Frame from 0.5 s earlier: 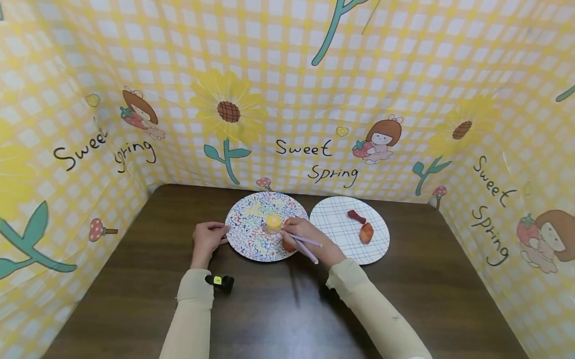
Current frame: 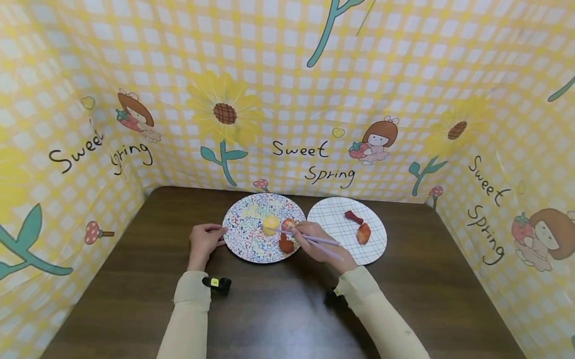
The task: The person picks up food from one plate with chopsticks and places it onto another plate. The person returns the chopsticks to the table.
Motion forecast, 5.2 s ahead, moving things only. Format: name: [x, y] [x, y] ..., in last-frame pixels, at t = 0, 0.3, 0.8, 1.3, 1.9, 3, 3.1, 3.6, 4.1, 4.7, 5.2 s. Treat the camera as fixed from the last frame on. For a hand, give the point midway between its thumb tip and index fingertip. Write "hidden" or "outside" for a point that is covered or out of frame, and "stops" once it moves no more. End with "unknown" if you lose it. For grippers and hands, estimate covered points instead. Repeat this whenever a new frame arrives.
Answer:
purple chopsticks: [314, 241] [331, 242] [361, 241] [384, 248] [398, 247] [386, 248] [387, 249] [381, 249] [377, 250] [371, 250] [367, 252]
orange-brown chicken wing: [364, 233] [364, 233] [364, 233] [364, 233] [364, 233] [362, 232] [361, 232] [359, 231] [355, 233] [351, 230] [349, 229]
right hand: [284, 235] [296, 234] [328, 232] [355, 237] [373, 237] [361, 241] [362, 243] [357, 240] [353, 242] [346, 238] [346, 239]

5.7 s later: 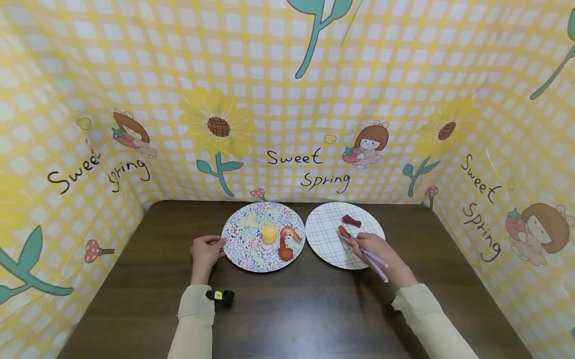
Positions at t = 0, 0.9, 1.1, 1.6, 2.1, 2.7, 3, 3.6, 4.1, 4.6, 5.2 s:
purple chopsticks: [365, 253] [366, 256] [367, 248] [368, 248] [363, 253] [347, 257] [339, 258] [317, 264] [298, 268] [297, 266] [303, 265]
orange-brown chicken wing: [345, 233] [344, 234] [345, 233] [343, 230] [336, 227] [317, 228] [308, 231] [285, 240] [270, 246] [266, 248] [266, 248]
right hand: [344, 245] [341, 241] [344, 242] [343, 241] [336, 237] [317, 239] [308, 241] [287, 251] [270, 255] [265, 256] [270, 258]

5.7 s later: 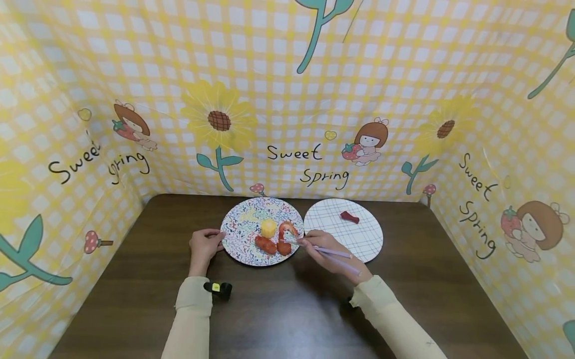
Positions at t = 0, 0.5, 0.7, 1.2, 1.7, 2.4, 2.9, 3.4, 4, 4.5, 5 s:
purple chopsticks: [324, 252] [352, 247] [356, 248] [361, 245] [371, 230] [373, 221] [374, 217] [369, 222] [367, 227] [373, 216] [368, 220]
right hand: [291, 244] [320, 236] [325, 237] [333, 235] [344, 224] [349, 219] [350, 212] [346, 221] [345, 224] [350, 212] [349, 218]

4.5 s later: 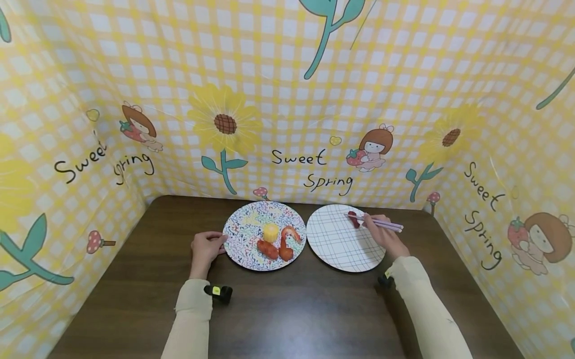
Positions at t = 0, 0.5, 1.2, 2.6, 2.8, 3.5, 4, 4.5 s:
purple chopsticks: [376, 222] [372, 227] [362, 236] [363, 224] [363, 223] [359, 229] [350, 232] [338, 237]
dark red meat strip: [354, 218] [350, 218] [345, 219] [341, 219] [340, 221] [336, 217] [327, 216] [315, 217]
right hand: [353, 218] [352, 223] [344, 228] [341, 222] [340, 222] [336, 224] [325, 225] [312, 223]

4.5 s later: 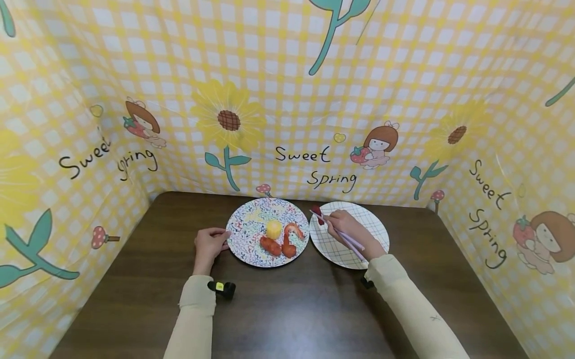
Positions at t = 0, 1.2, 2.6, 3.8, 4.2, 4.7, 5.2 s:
purple chopsticks: [341, 234] [315, 233] [304, 226] [341, 228] [384, 223] [396, 222] [399, 229]
dark red meat strip: [318, 214] [292, 216] [276, 218] [281, 218] stops
right hand: [315, 221] [289, 221] [281, 225] [310, 214] [354, 220] [391, 240] [398, 244]

